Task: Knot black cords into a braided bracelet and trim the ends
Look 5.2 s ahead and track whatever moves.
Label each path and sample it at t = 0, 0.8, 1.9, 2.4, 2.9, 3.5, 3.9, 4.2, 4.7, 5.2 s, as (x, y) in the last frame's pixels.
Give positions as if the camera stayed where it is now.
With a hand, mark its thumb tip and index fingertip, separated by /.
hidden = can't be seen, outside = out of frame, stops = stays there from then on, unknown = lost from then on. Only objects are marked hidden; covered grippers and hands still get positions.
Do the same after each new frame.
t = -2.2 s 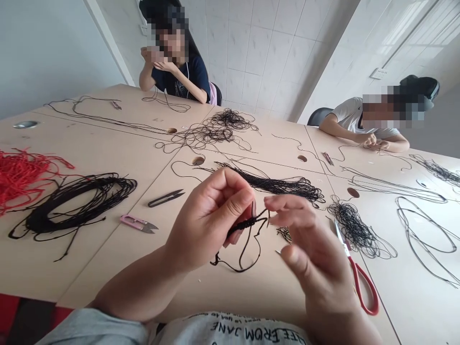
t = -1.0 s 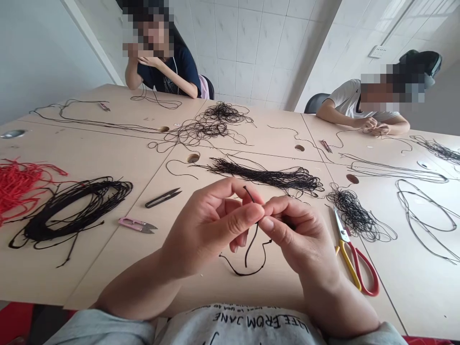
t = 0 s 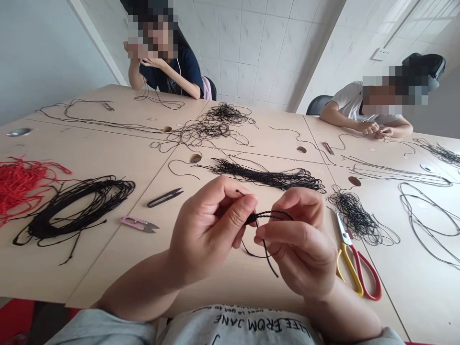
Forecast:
black braided cord bracelet: (253, 220) (250, 223) (253, 214) (256, 219) (261, 223) (265, 226) (264, 220) (267, 223) (268, 216) (260, 218)
left hand: (256, 195)/(252, 213) (255, 192)/(249, 213) (258, 217)/(260, 194) (257, 221)/(264, 193) (266, 226)/(265, 189) (266, 233)/(265, 203) (271, 225)/(267, 216) (269, 218)/(261, 215) (270, 209)/(261, 199) (258, 204)/(248, 194)
right hand: (262, 228)/(257, 241) (257, 237)/(262, 244) (262, 224)/(265, 225) (266, 215)/(263, 220) (270, 212)/(270, 220) (276, 212)/(276, 220) (276, 208)/(275, 215) (264, 211)/(271, 216) (269, 207)/(273, 203) (249, 226)/(263, 234)

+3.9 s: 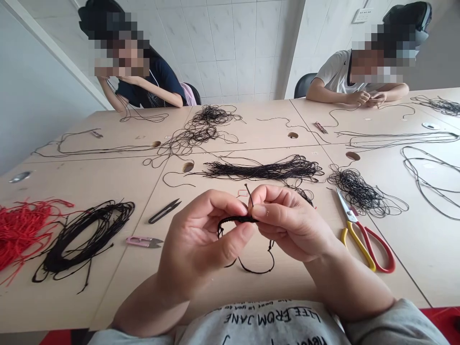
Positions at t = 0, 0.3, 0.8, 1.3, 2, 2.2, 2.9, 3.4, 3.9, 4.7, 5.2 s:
black braided cord bracelet: (244, 220) (249, 222) (247, 215) (242, 218) (237, 221) (236, 224) (237, 230) (241, 217) (240, 220) stops
left hand: (255, 223)/(247, 216) (254, 217)/(242, 216) (249, 208)/(237, 200) (238, 205)/(222, 198) (237, 206)/(222, 190) (234, 207)/(219, 192) (235, 207)/(224, 181) (238, 219)/(225, 188) (234, 221)/(227, 201) (230, 222)/(232, 195) (233, 222)/(237, 194)
right hand: (249, 208)/(258, 213) (242, 212)/(254, 214) (244, 207)/(253, 201) (235, 228)/(251, 233) (235, 241)/(253, 234) (235, 246)/(251, 239) (231, 231)/(245, 226) (249, 212)/(249, 217) (243, 214)/(250, 223) (240, 219)/(253, 227) (248, 211)/(251, 224)

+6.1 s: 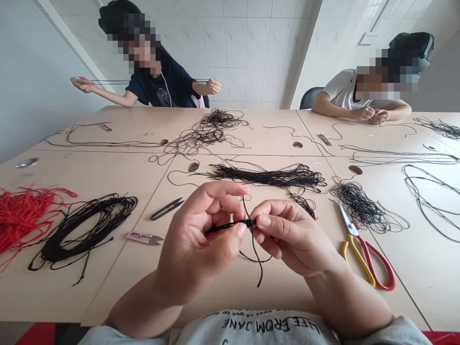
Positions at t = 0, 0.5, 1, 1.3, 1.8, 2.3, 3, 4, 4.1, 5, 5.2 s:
black braided cord bracelet: (248, 224) (249, 223) (252, 215) (259, 227) (261, 219) (253, 219) (262, 224) (250, 218) (251, 216) (257, 209) (258, 209)
left hand: (241, 223)/(250, 194) (244, 222)/(249, 194) (257, 210)/(257, 205) (262, 214)/(264, 221) (255, 206)/(256, 226) (262, 202)/(257, 215) (259, 208)/(247, 207) (263, 218)/(253, 183) (262, 214)/(251, 180) (254, 211)/(251, 195) (255, 212)/(251, 195)
right hand: (255, 216)/(255, 226) (257, 215)/(255, 227) (256, 214)/(251, 219) (257, 210)/(257, 208) (266, 204)/(275, 210) (270, 230)/(251, 243) (261, 219)/(265, 219) (254, 220)/(254, 220) (258, 218)/(260, 220) (265, 205)/(265, 212) (264, 202)/(265, 212)

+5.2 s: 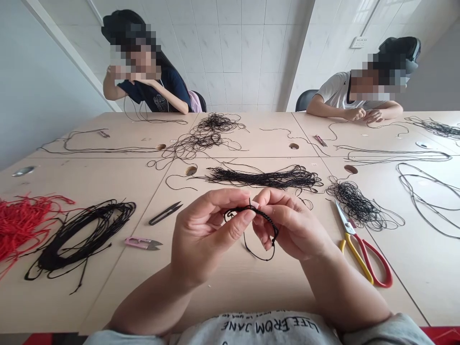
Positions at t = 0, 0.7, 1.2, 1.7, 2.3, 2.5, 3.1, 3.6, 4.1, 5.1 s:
black braided cord bracelet: (253, 210) (254, 209) (252, 206) (252, 203) (253, 205) (254, 205) (251, 204) (253, 203) (259, 214) (261, 225)
left hand: (251, 213)/(246, 197) (251, 204)/(235, 189) (254, 203)/(239, 188) (252, 200)/(237, 189) (255, 207)/(240, 197) (252, 208)/(239, 194) (253, 201)/(234, 187) (254, 200)/(237, 185) (261, 209)/(251, 186) (267, 231)/(266, 187)
right hand: (258, 204)/(261, 213) (255, 207)/(261, 206) (260, 207)/(256, 216) (257, 204)/(256, 210) (262, 205)/(261, 213) (261, 205)/(261, 214) (250, 211)/(256, 213) (261, 208)/(257, 220) (262, 201)/(261, 207) (265, 199)/(265, 205)

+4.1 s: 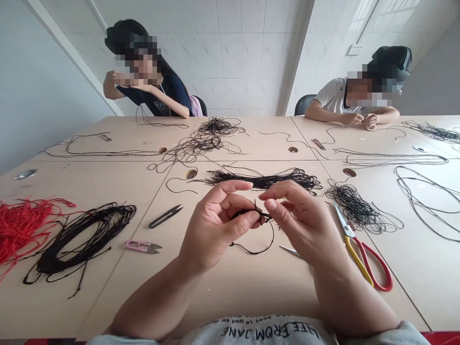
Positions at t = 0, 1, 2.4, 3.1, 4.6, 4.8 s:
black braided cord bracelet: (259, 217) (261, 227) (258, 236) (261, 232) (255, 215) (252, 214)
left hand: (260, 211)/(250, 189) (266, 234)/(265, 190) (268, 242)/(262, 187) (256, 219)/(262, 190) (253, 211)/(238, 183) (247, 209)/(229, 180)
right hand: (261, 204)/(260, 210) (264, 201)/(265, 207) (259, 221)/(264, 225) (262, 208)/(267, 219) (253, 218)/(268, 217) (250, 221)/(253, 227)

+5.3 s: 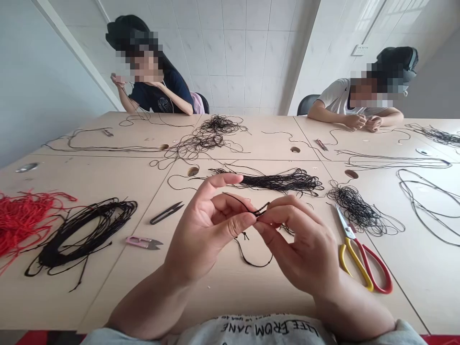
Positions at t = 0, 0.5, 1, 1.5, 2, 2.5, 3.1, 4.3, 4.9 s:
black braided cord bracelet: (257, 215) (254, 213) (261, 214) (254, 214) (252, 213) (252, 214) (256, 216) (256, 226) (254, 224)
left hand: (255, 213)/(238, 182) (257, 211)/(232, 178) (258, 210)/(238, 170) (257, 210)/(238, 172) (252, 207)/(232, 173) (255, 208)/(231, 173) (254, 212)/(234, 174) (253, 231)/(240, 172) (250, 229)/(240, 177)
right hand: (259, 219)/(260, 229) (260, 222)/(258, 229) (269, 209)/(275, 216) (264, 218)/(255, 224) (255, 221)/(245, 228) (256, 221)/(242, 229) (263, 217)/(263, 222) (262, 219)/(266, 210) (266, 227)/(259, 221)

